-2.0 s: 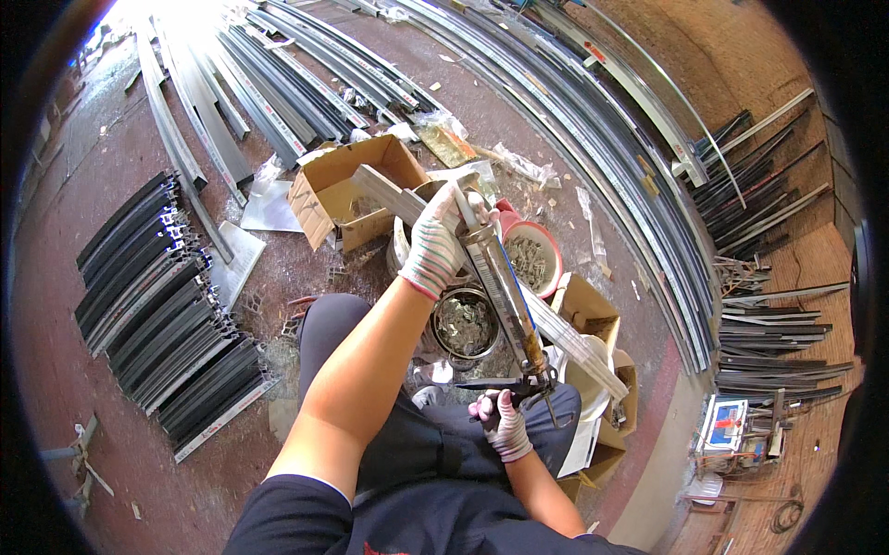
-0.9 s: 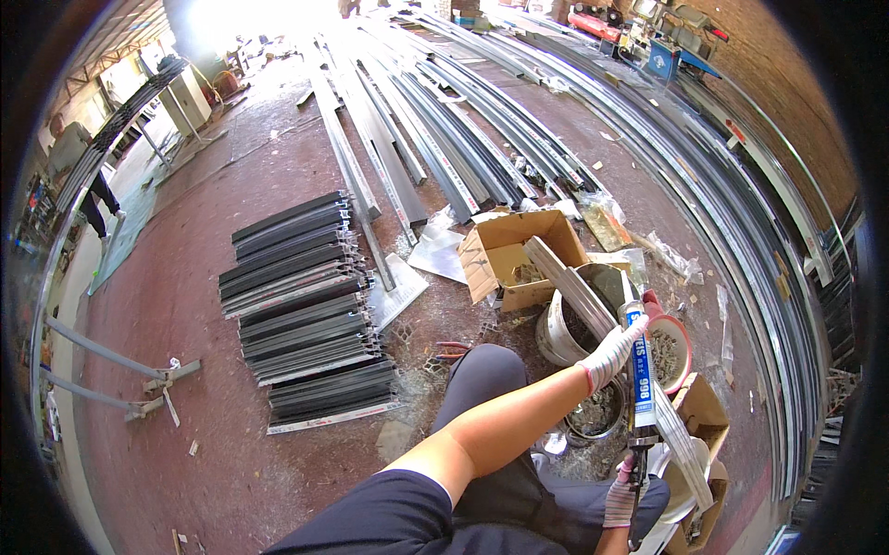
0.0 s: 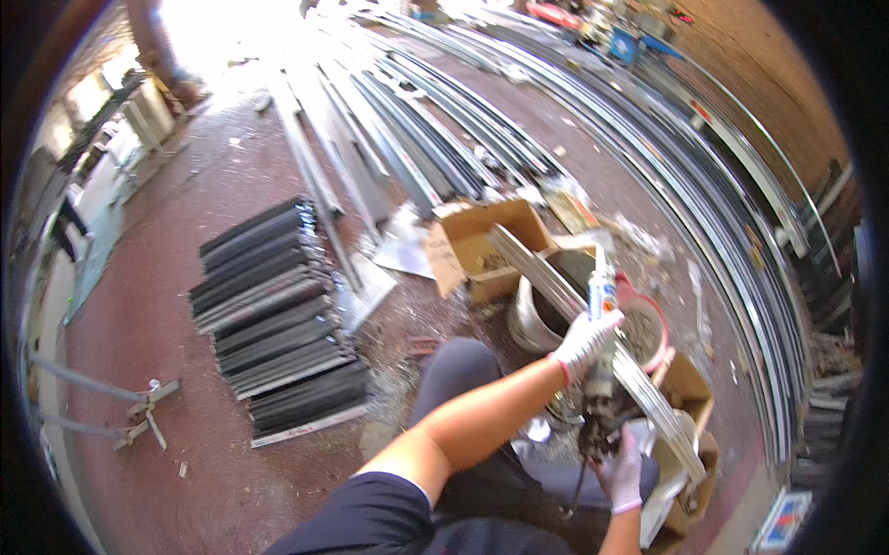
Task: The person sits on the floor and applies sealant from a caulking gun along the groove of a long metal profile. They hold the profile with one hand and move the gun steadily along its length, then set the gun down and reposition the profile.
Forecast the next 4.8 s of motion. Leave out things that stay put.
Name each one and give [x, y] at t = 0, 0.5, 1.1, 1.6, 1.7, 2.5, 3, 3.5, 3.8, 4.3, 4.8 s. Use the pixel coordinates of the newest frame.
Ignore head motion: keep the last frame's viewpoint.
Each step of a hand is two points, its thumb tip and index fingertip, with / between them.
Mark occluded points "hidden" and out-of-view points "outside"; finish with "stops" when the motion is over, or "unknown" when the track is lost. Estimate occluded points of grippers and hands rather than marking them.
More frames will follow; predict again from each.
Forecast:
caulking gun with blue and white sealant cartridge: [600, 369] [594, 373] [583, 369] [558, 341] [560, 340] [561, 332] [563, 330] [573, 329] [582, 331] [578, 330] [599, 353]
left hand: [620, 317]/[616, 318] [616, 313]/[610, 323] [590, 309]/[588, 323] [552, 290]/[547, 295] [552, 292]/[547, 297] [563, 292]/[557, 298] [572, 287]/[559, 285] [577, 289]/[574, 294] [587, 306]/[585, 308] [564, 309]/[558, 311] [475, 311]/[472, 311]
right hand: [629, 432]/[610, 425] [577, 466]/[618, 431] [597, 442]/[614, 411] [583, 414]/[594, 388] [583, 409]/[593, 386] [581, 406]/[590, 373] [555, 411]/[586, 372] [567, 403]/[586, 375] [579, 402]/[591, 379] [618, 408]/[591, 408] [629, 416]/[607, 415]

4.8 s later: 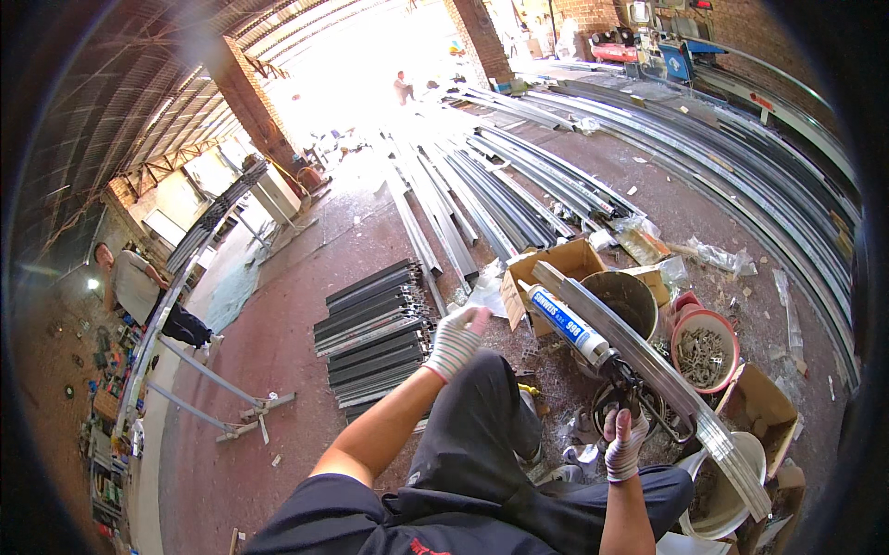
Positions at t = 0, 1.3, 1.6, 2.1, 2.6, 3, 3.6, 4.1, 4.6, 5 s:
caulking gun with blue and white sealant cartridge: [592, 345] [572, 361] [568, 360] [577, 353] [592, 347] [587, 351] [577, 351] stops
left hand: [483, 313]/[486, 317] [463, 331]/[460, 320] stops
right hand: [627, 410]/[614, 414] [611, 406]/[604, 413] [616, 414]/[604, 400] [625, 408]/[607, 414] [635, 408]/[615, 423] [617, 408]/[610, 418] [614, 418]/[609, 398] [619, 419]/[609, 402] [621, 418]/[605, 399] [620, 417]/[605, 406]

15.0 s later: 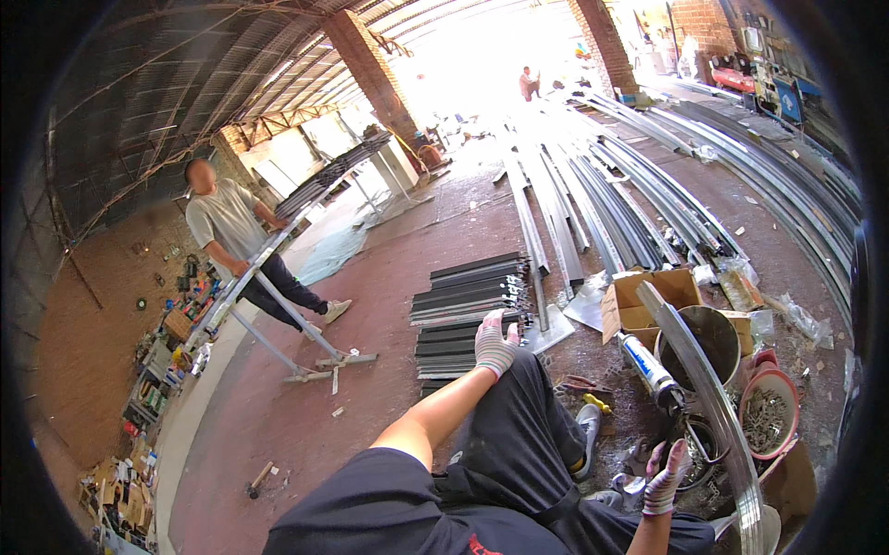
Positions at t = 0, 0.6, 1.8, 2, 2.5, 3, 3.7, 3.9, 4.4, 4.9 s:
left hand: [514, 327]/[501, 310] [500, 324]/[482, 310] outside outside [575, 356]/[546, 301] [534, 327]/[530, 318] [537, 332]/[535, 322] stops
right hand: [685, 440]/[664, 451] [681, 440]/[662, 454] [680, 441]/[662, 458] [679, 441]/[662, 457] [685, 445]/[664, 461] [673, 441]/[666, 458] [669, 440]/[662, 443] [674, 442]/[665, 451] [665, 444]/[668, 446] [666, 446]/[666, 447]

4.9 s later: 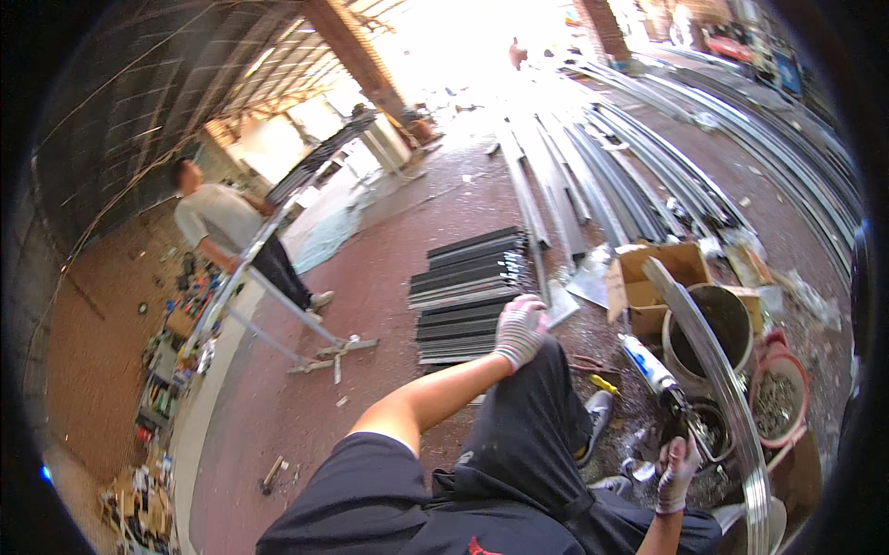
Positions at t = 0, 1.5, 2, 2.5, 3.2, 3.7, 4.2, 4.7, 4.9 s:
right hand: [677, 440]/[676, 439] [684, 442]/[668, 450] [672, 437]/[668, 443] [673, 439]/[673, 420] [675, 441]/[664, 446] [661, 441]/[672, 419] stops

